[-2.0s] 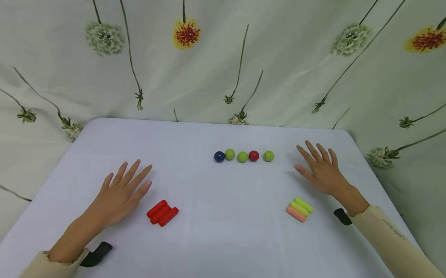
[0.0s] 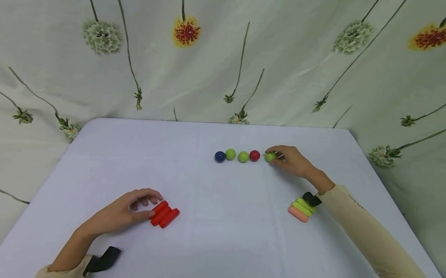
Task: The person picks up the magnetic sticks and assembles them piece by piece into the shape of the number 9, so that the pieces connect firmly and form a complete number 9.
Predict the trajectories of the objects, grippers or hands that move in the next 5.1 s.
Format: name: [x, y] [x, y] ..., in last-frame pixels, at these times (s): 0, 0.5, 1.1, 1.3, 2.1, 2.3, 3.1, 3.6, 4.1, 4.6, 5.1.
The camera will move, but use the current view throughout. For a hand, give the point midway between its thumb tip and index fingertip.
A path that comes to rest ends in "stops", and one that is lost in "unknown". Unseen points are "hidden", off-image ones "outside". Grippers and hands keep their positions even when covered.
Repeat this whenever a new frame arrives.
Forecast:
green magnetic ball: [270, 157] [272, 162] [263, 184] [262, 186] [258, 192] stops
red magnetic stick: [159, 208] [159, 203] [161, 200] [161, 200] [161, 199] [162, 197] [212, 189] [235, 192] [238, 190] stops
left hand: [150, 207] [150, 203] [151, 201] [151, 201] [152, 200] [153, 199] [201, 191] [225, 193] [229, 191] stops
right hand: [260, 157] [260, 163] [252, 184] [251, 187] [247, 194] stops

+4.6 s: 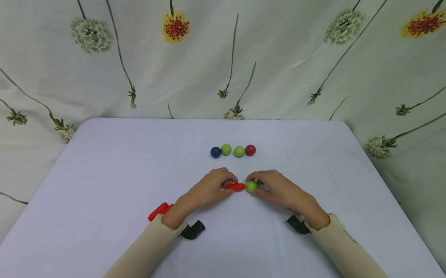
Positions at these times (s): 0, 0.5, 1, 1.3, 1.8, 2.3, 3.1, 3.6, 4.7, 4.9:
blue magnetic ball: [215, 152] [215, 152] [215, 152] [215, 152] [215, 152] [215, 152] [216, 151] [214, 154] [218, 181] [219, 182]
left hand: [226, 188] [226, 187] [226, 187] [222, 181] [209, 159] [204, 149] [209, 151] [208, 153] [209, 179] [210, 181]

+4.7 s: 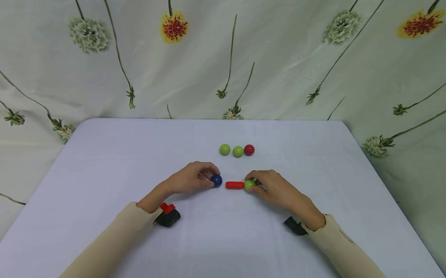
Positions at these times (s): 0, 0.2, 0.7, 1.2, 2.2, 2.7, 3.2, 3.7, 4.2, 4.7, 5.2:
red magnetic stick: [235, 185] [235, 185] [233, 183] [233, 179] stops
red magnetic stick: [169, 209] [169, 209] [169, 209] [169, 209] [169, 209] [169, 209] [169, 209] [169, 209] [163, 211] [173, 201] [182, 194]
left hand: [208, 179] [209, 181] [209, 181] [211, 180] [211, 178] [196, 180] [169, 201] [158, 217] [161, 213] [170, 206] [178, 197]

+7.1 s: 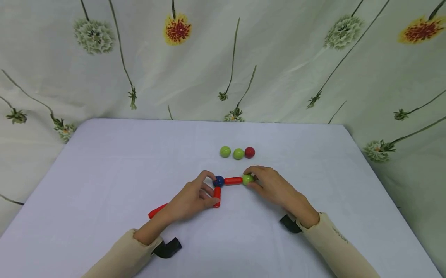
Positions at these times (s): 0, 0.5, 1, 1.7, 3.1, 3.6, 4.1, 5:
red magnetic ball: [249, 153] [249, 153] [249, 153] [249, 153] [256, 154] [251, 164] [246, 174] [228, 203]
right hand: [237, 180] [238, 180] [237, 179] [242, 151] [243, 156] [240, 165] [235, 175] [218, 205]

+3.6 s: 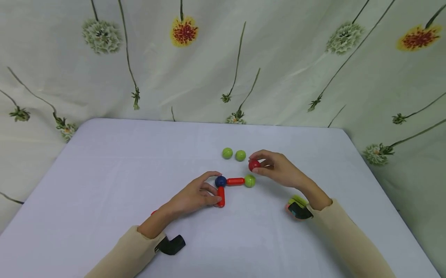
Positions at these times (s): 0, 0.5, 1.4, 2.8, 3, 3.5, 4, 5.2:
red magnetic ball: [254, 165] [250, 174] [232, 203] [221, 211] stops
right hand: [243, 165] [239, 175] [221, 206] [219, 210] [222, 206] [251, 192] [281, 191] [291, 199]

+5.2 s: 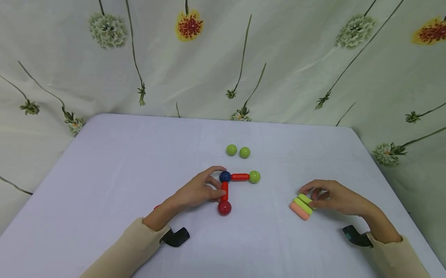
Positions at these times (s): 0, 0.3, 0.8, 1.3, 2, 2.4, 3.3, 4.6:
yellow-green magnetic stick: [307, 200] [306, 199] [303, 192] [295, 190] [280, 189] [266, 190] [249, 202] [241, 208]
right hand: [296, 198] [295, 198] [291, 192] [282, 190] [268, 189] [254, 190] [237, 201] [229, 208]

